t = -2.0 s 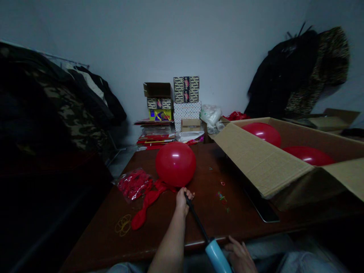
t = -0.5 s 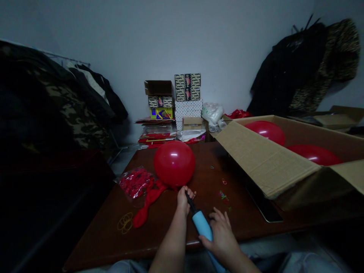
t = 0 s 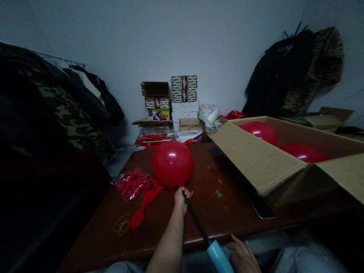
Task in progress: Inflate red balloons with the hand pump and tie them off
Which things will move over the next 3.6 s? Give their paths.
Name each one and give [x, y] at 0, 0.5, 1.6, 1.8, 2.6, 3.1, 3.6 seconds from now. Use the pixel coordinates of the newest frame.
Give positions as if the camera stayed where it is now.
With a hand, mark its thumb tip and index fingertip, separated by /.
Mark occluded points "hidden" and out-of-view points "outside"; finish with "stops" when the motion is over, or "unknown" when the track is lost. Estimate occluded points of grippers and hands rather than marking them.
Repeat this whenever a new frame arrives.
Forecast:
blue and black hand pump: [216, 253] [204, 231] [210, 241] [213, 245] [196, 216] [207, 237] [214, 252]
right hand: [231, 260]/[226, 265] [207, 247]/[210, 239] [215, 261]/[217, 248] [219, 267]/[222, 255] [196, 222]/[201, 220] [212, 259]/[213, 242] [230, 259]/[225, 266]

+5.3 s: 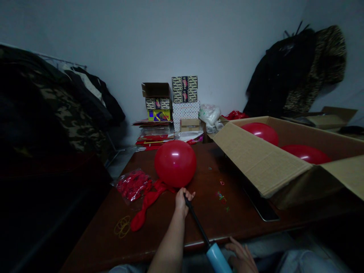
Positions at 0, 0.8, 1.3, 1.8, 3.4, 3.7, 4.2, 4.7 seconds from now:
blue and black hand pump: [216, 255] [196, 218] [207, 241] [215, 257] [217, 257] [211, 244] [196, 217] [205, 234]
right hand: [230, 266]/[227, 272] [195, 225]/[201, 222] [211, 262]/[214, 248] [228, 262]/[227, 271] [231, 270]/outside [215, 261]/[218, 253] [196, 222]/[200, 220] [207, 250]/[211, 239]

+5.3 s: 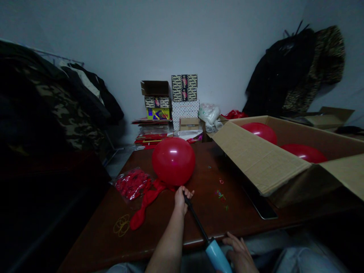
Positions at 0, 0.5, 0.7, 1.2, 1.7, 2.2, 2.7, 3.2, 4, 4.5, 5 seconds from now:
blue and black hand pump: [215, 253] [197, 216] [196, 216] [205, 233] [219, 255] [207, 234] [196, 214] [204, 229] [207, 235] [196, 215] [210, 240]
right hand: [220, 271]/[225, 265] [197, 222]/[202, 222] [195, 221]/[200, 219] [207, 247]/[210, 237] outside/[228, 266] [210, 247]/[215, 243] [196, 220]/[201, 216] [207, 251]/[211, 236] [212, 255]/[214, 241] [196, 225]/[201, 220] [216, 263]/[217, 245]

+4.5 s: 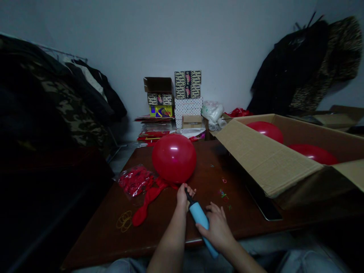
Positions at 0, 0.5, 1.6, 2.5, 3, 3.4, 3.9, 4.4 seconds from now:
blue and black hand pump: [198, 214] [212, 239] [199, 213] [216, 246] [218, 252] [205, 227] [199, 214] [211, 237]
right hand: [198, 224]/[204, 219] [218, 263]/[219, 245] [199, 222]/[204, 220] outside/[226, 258] outside/[230, 269] [208, 240]/[212, 234] [199, 223]/[204, 219] [217, 256]/[219, 245]

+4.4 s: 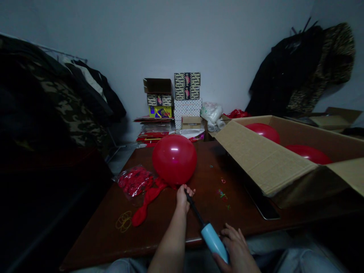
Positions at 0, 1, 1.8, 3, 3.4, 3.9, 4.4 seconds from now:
blue and black hand pump: [210, 236] [200, 218] [206, 230] [199, 214] [198, 213] [212, 238] [219, 254]
right hand: [216, 255]/[218, 244] [201, 225]/[206, 222] [209, 245]/[213, 237] [200, 223]/[205, 222] [199, 222]/[204, 220] [218, 260]/[220, 247] [233, 267]/[232, 270]

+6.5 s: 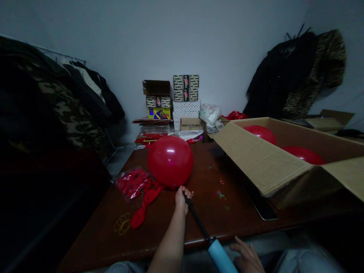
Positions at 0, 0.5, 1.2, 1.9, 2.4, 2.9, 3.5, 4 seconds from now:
blue and black hand pump: [210, 239] [202, 226] [200, 222] [206, 234] [212, 244] [196, 216] [212, 242] [219, 253]

